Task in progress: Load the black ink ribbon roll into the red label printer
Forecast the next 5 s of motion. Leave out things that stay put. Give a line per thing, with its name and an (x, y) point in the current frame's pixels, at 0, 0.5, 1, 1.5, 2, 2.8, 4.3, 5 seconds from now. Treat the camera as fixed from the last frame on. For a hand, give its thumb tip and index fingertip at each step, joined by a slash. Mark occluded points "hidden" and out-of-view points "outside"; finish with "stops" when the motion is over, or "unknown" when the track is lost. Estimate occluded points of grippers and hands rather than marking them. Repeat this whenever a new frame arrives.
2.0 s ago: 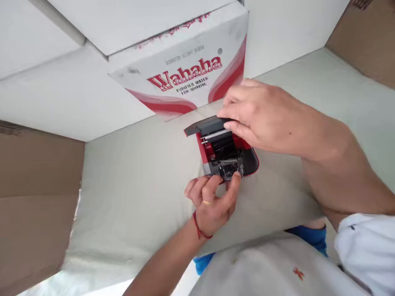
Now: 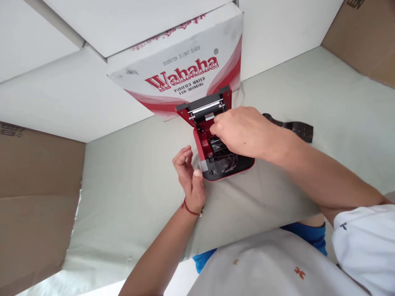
black ink ribbon roll: (220, 144) (218, 144) (255, 136) (254, 139) stops
black ink ribbon roll: (272, 121) (272, 121) (272, 121) (270, 128) (285, 161) (221, 141) (224, 165) (224, 165)
left hand: (198, 172)/(192, 152) (217, 180)/(225, 181) (216, 179)/(225, 177) (216, 179)/(223, 180) (217, 180)/(218, 177) (214, 181)/(227, 173) (218, 186)/(232, 179) (219, 184)/(232, 178)
right hand: (224, 129)/(223, 141) (228, 140)/(225, 143) (259, 131)/(260, 130) (268, 128)/(258, 129) (272, 150)/(273, 152) (224, 131)/(218, 136) unknown

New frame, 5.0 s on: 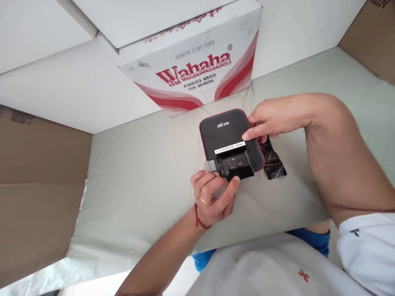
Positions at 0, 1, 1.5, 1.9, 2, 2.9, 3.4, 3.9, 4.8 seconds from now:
black ink ribbon roll: (269, 155) (269, 155) (269, 155) (269, 155) (269, 155) (269, 155) (260, 137) (260, 146) (232, 161)
black ink ribbon roll: (235, 165) (235, 165) (235, 165) (235, 165) (221, 142) (280, 106) (271, 127) stops
left hand: (224, 184)/(240, 179) (200, 160)/(209, 147) (208, 164)/(189, 126) (208, 167)/(192, 132) (206, 169)/(192, 137) (227, 180)/(214, 167) (225, 178)/(213, 170) (216, 185)/(206, 170) (234, 185)/(241, 173)
right hand: (240, 140)/(256, 142) (237, 140)/(262, 149) unknown

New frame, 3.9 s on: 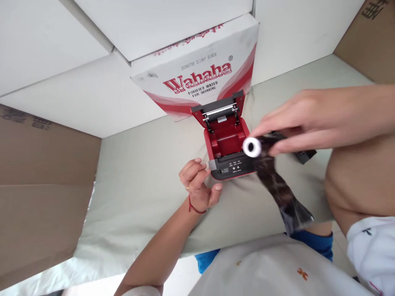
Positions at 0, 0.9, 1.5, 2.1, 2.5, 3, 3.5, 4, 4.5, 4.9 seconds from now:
black ink ribbon roll: (260, 147) (234, 162) (234, 162) (234, 162) (234, 162) (234, 162) (234, 162) (234, 162) (226, 152) (230, 146)
black ink ribbon roll: (302, 155) (302, 155) (302, 155) (302, 155) (272, 128) (275, 127) (278, 129) (282, 130) (276, 140) (279, 134)
left hand: (220, 185)/(210, 170) (237, 185)/(243, 173) (248, 188)/(255, 179) (245, 187)/(255, 180) (244, 190)/(253, 184) (217, 164)/(201, 134) (215, 160)/(201, 132) (239, 181)/(239, 161) (226, 175)/(234, 178) (222, 139)/(228, 144)
right hand: (256, 135)/(257, 138) (235, 101)/(226, 102) (246, 132)/(220, 126) (257, 150)/(237, 157) (278, 128)/(259, 131) (278, 129)/(263, 123) (280, 134)/(269, 124) (278, 135)/(271, 127) (270, 141)/(266, 138) (275, 135)/(272, 131)

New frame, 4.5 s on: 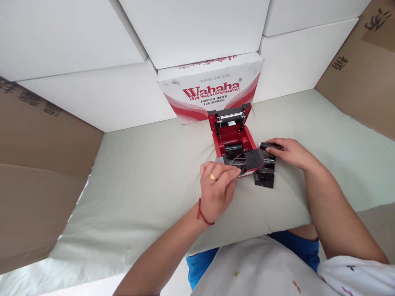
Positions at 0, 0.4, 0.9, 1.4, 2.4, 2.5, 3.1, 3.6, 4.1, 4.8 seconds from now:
black ink ribbon roll: (233, 150) (240, 142) (297, 107) (287, 115) (271, 128) stops
black ink ribbon roll: (271, 148) (274, 144) (342, 120) (279, 141) (235, 136) (235, 135) (235, 140) (232, 139) (231, 139) (232, 142)
left hand: (232, 170)/(239, 172) (237, 134)/(241, 139) (296, 113)/(289, 122) (252, 185)/(260, 178) (242, 180)/(252, 171) (243, 181)/(254, 172) (237, 179)/(249, 169) (239, 181)/(250, 170) (239, 182)/(249, 175) (237, 180)/(246, 170)
right hand: (266, 149)/(262, 147) (270, 144)/(267, 141) (342, 117)/(339, 116) (278, 141)/(265, 137) (244, 118)/(240, 130) (250, 111)/(244, 120) (244, 134)/(232, 139) (238, 136)/(230, 135) (235, 136)/(231, 141) (237, 143)/(229, 141)

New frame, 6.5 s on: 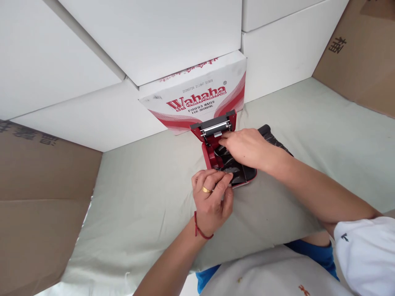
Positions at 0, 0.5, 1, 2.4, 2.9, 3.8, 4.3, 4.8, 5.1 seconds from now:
black ink ribbon roll: (225, 152) (225, 154) (222, 153) (230, 174) (230, 174) (226, 177) (226, 177) (227, 164) (227, 156)
left hand: (224, 182)/(235, 176) (221, 181)/(233, 174) (221, 185)/(230, 181) (231, 190)/(239, 188) (223, 188)/(233, 183) (212, 172)/(196, 143) (214, 172)/(201, 144) stops
right hand: (229, 144)/(224, 149) (228, 143)/(224, 147) (235, 149)/(228, 151) (247, 157)/(245, 167) (244, 160)/(243, 171) (249, 178)/(252, 188) (240, 171)/(242, 179) unknown

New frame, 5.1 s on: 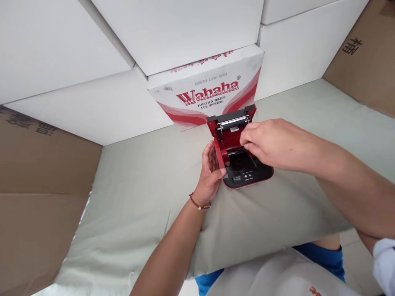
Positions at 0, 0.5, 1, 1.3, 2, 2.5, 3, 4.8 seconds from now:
black ink ribbon roll: (273, 131) (273, 131) (273, 131) (272, 131) (264, 155) (237, 149) stops
black ink ribbon roll: (238, 154) (236, 150) (283, 159) (278, 164) stops
left hand: (226, 169)/(213, 142) (224, 166)/(213, 142) (223, 165)/(213, 142) (221, 163)/(214, 145) (201, 170)/(203, 158) (245, 187)/(251, 175) (244, 186)/(256, 175) (223, 169)/(203, 137)
right hand: (249, 145)/(245, 151) (240, 148)/(234, 145) (282, 161)/(280, 159) (279, 132)/(269, 127) (266, 159)/(249, 152) (240, 143)/(233, 143) (240, 125)/(235, 135) unknown

